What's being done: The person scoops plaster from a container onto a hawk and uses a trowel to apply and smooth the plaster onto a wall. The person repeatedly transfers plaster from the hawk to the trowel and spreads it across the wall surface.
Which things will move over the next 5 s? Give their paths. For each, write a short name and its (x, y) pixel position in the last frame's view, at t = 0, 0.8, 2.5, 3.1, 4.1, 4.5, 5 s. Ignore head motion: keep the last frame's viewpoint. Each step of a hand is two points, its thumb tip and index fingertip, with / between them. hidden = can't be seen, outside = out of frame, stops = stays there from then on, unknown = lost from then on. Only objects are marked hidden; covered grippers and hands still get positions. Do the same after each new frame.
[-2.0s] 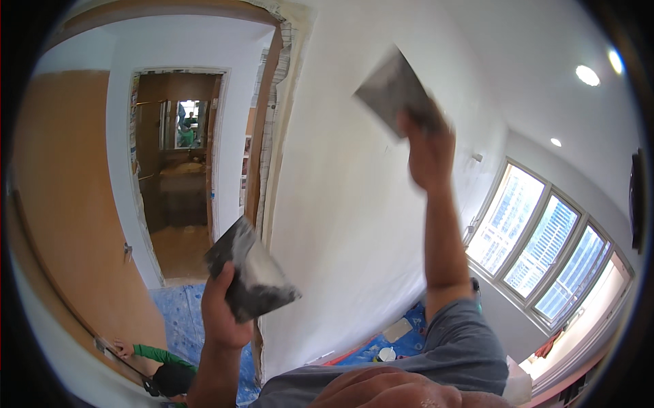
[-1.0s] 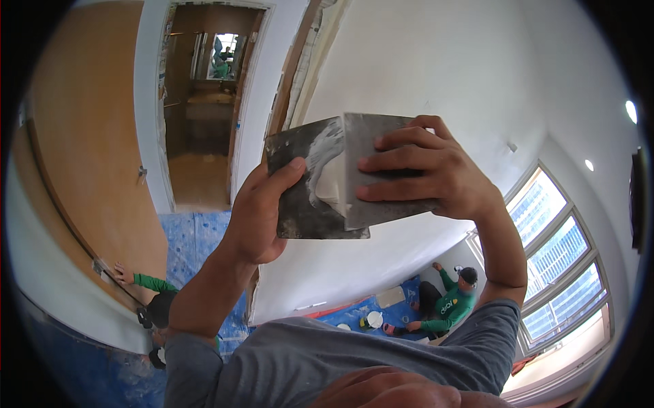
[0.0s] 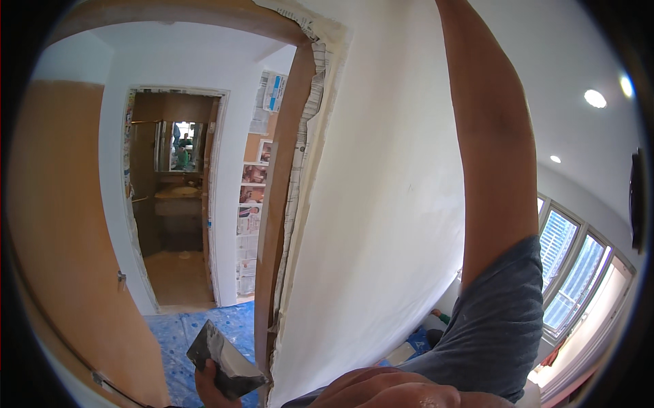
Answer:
dark metal scraper plate with plaster mound: (225, 362) (239, 354) (363, 319) (303, 289) (284, 292) stops
grey metal scraper blade: hidden (401, 29) (418, 298) (485, 106) hidden hidden (422, 48)
left hand: (208, 361)/(212, 353) (222, 351)/(227, 346) (356, 305)/(365, 293) (279, 291)/(282, 270) (266, 294)/(271, 273) (262, 298)/(264, 277) (259, 301)/(258, 277)
right hand: outside (414, 29)/outside (433, 313)/(410, 320) (498, 116)/(488, 87) outside outside (429, 39)/(413, 9)

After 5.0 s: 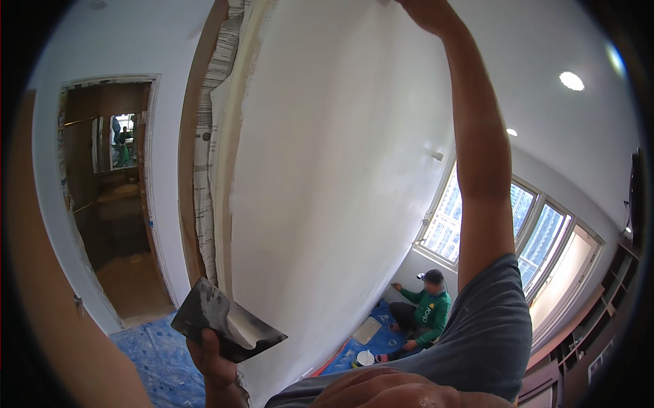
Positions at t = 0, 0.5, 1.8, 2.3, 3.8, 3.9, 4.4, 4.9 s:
dark metal scraper plate with plaster mound: (227, 321) (224, 316) (249, 302) (342, 269) (224, 283) (226, 285) (226, 294) (227, 297)
grey metal scraper blade: (386, 2) outside (384, 31) (434, 275) hidden hidden hidden hidden
left hand: (203, 335)/(197, 300) (200, 325)/(197, 294) (222, 309)/(223, 277) (318, 265)/(329, 254) (200, 299)/(188, 260) (202, 303)/(194, 264) (205, 314)/(188, 271) (209, 320)/(189, 274)
right hand: outside (436, 0)/outside (402, 42)/(375, 11) (417, 287)/(431, 268) outside outside outside outside

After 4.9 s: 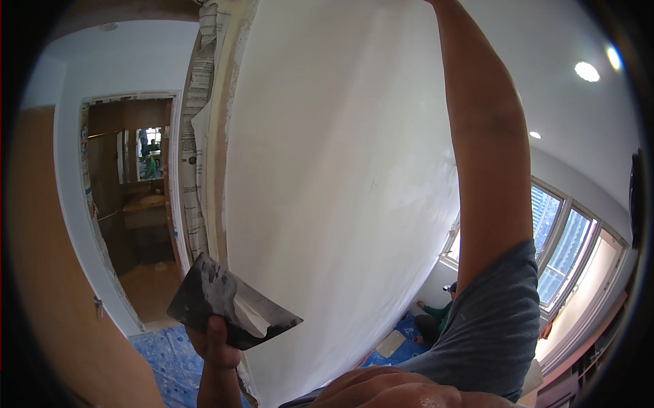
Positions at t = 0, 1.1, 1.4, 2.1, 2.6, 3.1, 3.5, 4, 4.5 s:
dark metal scraper plate with plaster mound: (231, 305) (236, 307) (237, 309) (238, 312) (234, 317) (232, 311) (256, 303) (342, 301) (351, 324)
grey metal scraper blade: hidden hidden hidden hidden hidden (409, 35) (393, 66) (439, 311) (395, 298)
left hand: (211, 325)/(196, 282) (213, 323)/(196, 286) (215, 327)/(197, 290) (214, 334)/(201, 294) (222, 341)/(200, 302) (218, 335)/(197, 296) (239, 320)/(226, 278) (315, 300)/(328, 285) (321, 321)/(335, 301)
right hand: outside outside outside outside outside (413, 44)/(392, 6) (404, 80)/(387, 53) (438, 328)/(457, 299) (410, 302)/(383, 302)

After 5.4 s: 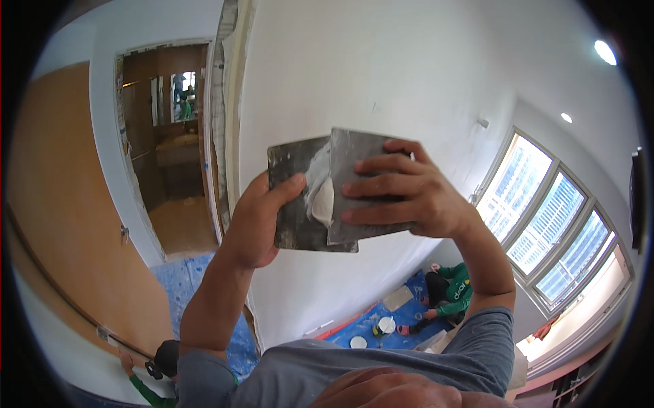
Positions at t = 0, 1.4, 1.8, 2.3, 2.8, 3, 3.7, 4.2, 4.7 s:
dark metal scraper plate with plaster mound: (307, 196) (244, 296) (247, 295) (249, 296) (252, 294) (252, 294) (252, 296) (267, 251) (289, 224)
grey metal scraper blade: (370, 186) hidden hidden hidden (319, 3) (300, 25) (313, 55) (323, 78) (333, 227)
left hand: (299, 173)/(315, 165) (227, 292)/(234, 280) (230, 290)/(237, 278) (232, 290)/(240, 280) (236, 288)/(245, 278) (237, 286)/(246, 275) (235, 289)/(244, 278) (247, 244)/(254, 230) (262, 214)/(279, 209)
right hand: (379, 220)/(353, 220) outside outside outside outside (319, 30)/outside outside (359, 86)/(323, 61) (329, 233)/(313, 214)

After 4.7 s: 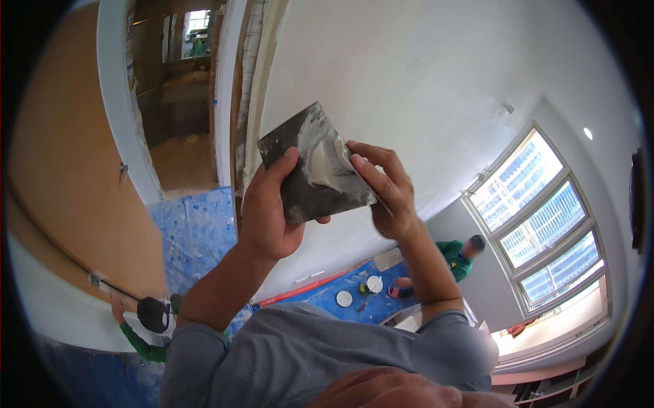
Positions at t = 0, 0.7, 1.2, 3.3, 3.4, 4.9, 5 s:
dark metal scraper plate with plaster mound: (317, 165) (313, 185) (269, 197) (255, 208) (258, 212) (284, 180) (290, 168)
grey metal scraper blade: (366, 175) (383, 160) outside (338, 43) (336, 59) (342, 121) (356, 121)
left hand: (288, 151)/(307, 148) (300, 157)/(311, 150) (248, 184)/(260, 174) (237, 195)/(249, 183) (239, 199)/(251, 187) (260, 171)/(277, 162) (264, 155)/(282, 149)
right hand: (357, 182)/(350, 158) (393, 194)/(367, 193) outside (342, 63)/(307, 16) (338, 83)/(303, 37) (354, 132)/(321, 100) (361, 139)/(351, 101)

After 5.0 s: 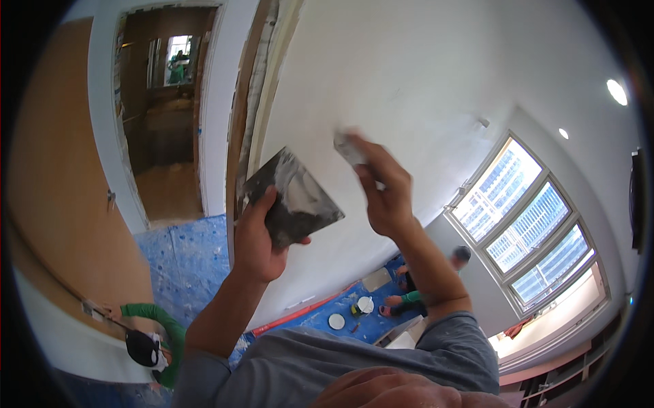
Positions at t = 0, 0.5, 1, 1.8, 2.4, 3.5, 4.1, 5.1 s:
dark metal scraper plate with plaster mound: (293, 198) (294, 208) (310, 231) (316, 219) (311, 227) (279, 239) (284, 223) (284, 234)
grey metal scraper blade: (353, 153) (355, 217) (349, 254) (379, 242) (380, 201) hidden (394, 17) hidden
left hand: (270, 186)/(284, 180) (271, 198)/(286, 192) (302, 248)/(311, 216) (289, 219)/(309, 210) (298, 215)/(314, 208) (259, 233)/(270, 219) (267, 217)/(280, 208) (263, 229)/(275, 219)
right hand: (357, 169)/(348, 136) (357, 221)/(341, 199) (368, 252)/(344, 240) (363, 248)/(395, 251) (383, 230)/(357, 220) outside (408, 29)/outside outside

